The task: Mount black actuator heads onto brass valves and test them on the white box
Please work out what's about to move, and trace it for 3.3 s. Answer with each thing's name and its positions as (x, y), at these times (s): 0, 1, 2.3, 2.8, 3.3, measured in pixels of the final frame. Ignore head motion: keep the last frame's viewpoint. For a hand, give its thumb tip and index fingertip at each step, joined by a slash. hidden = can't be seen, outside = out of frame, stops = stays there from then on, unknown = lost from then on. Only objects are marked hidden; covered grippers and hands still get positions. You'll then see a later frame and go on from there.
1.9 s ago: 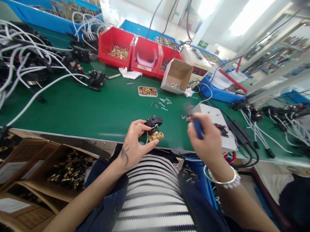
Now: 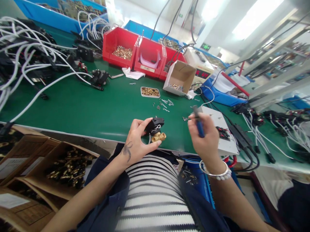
black actuator head on brass valve: (156, 129) (161, 130) (178, 129) (180, 132) (174, 124)
blue-handled pliers: (198, 121) (177, 126) stops
left hand: (158, 141)/(154, 119) (158, 143)/(160, 117) (178, 136)/(177, 118) (178, 140)/(183, 123) (175, 132)/(172, 114)
right hand: (185, 126)/(180, 121) (166, 129)/(165, 126) (188, 159)/(186, 160) (199, 145)/(203, 142) (194, 153)/(194, 153)

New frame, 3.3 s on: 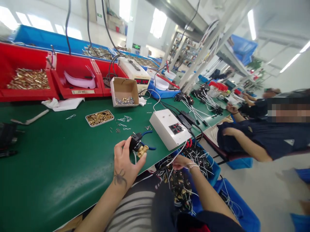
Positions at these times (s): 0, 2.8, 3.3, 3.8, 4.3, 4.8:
black actuator head on brass valve: (138, 146) (134, 159) stops
blue-handled pliers: (144, 137) (174, 133) (165, 138) (167, 138) (168, 137) (148, 154)
left hand: (142, 152)/(132, 137) (140, 168)/(126, 151) stops
right hand: (165, 156)/(165, 154) (161, 144)/(156, 142) (160, 142)/(156, 140) (159, 144)/(153, 141) (158, 141)/(154, 140) (151, 149)/(147, 149)

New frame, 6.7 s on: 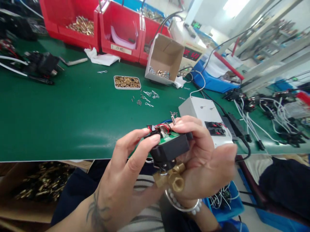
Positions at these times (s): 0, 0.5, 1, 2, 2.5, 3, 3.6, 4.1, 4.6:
black actuator head on brass valve: (169, 155) (172, 167) (151, 145) (146, 135) (146, 136) (147, 134) stops
blue-handled pliers: (165, 122) (165, 122) (165, 122) (167, 132) (169, 138) (196, 131) (263, 112) (170, 136) (258, 111)
left hand: (160, 170)/(163, 134) (164, 179)/(164, 141) (153, 161)/(147, 131) (150, 148)/(143, 123) (150, 148)/(144, 124) (150, 148)/(144, 123) (151, 148)/(146, 123) stops
right hand: (207, 139)/(171, 130) (159, 159)/(163, 135) (175, 124)/(167, 113) unknown

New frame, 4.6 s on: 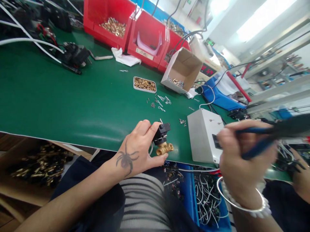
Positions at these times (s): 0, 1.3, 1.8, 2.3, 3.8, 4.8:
black actuator head on brass valve: (162, 137) (166, 141) (164, 142) (165, 154) (161, 150) (145, 154)
blue-handled pliers: (270, 134) (192, 141) (196, 140) (216, 148) (172, 132) (190, 169)
left hand: (162, 151)/(162, 127) (165, 152)/(167, 128) (166, 153)/(162, 137) (175, 162)/(172, 147) (166, 168)/(162, 123) (158, 156)/(150, 124)
right hand: (206, 134)/(201, 125) (179, 140)/(179, 136) (172, 140)/(174, 136) (177, 149)/(185, 146) (167, 132)/(158, 135) (193, 171)/(191, 151)

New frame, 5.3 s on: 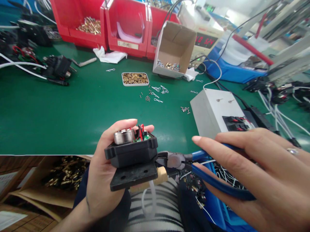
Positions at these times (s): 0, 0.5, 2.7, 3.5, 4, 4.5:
black actuator head on brass valve: (134, 160) (132, 160) (153, 131) (161, 135) stops
blue-handled pliers: (199, 166) (198, 168) (164, 142) (241, 138) (188, 141) (296, 124)
left hand: (149, 157)/(135, 123) (149, 158)/(134, 123) (149, 151)/(141, 123) (167, 155)/(156, 138) stops
right hand: (205, 169)/(194, 143) (204, 170)/(198, 150) (159, 143)/(165, 134) (207, 142)/(202, 132) (201, 140)/(193, 135) (216, 130)/(215, 123)

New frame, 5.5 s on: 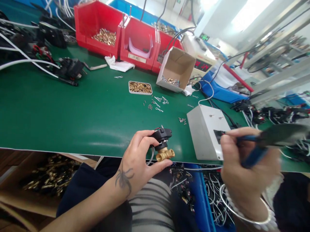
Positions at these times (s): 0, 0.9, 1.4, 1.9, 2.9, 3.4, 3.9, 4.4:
blue-handled pliers: (263, 142) (253, 139) (182, 149) (266, 143) (200, 146) (223, 147) (181, 149) (239, 148)
right hand: (208, 139)/(206, 135) (208, 139)/(204, 134) (197, 146)/(188, 143) (208, 139)/(205, 133) (202, 145)/(195, 143) (205, 143)/(201, 138) (199, 149)/(189, 145) (206, 144)/(201, 141)

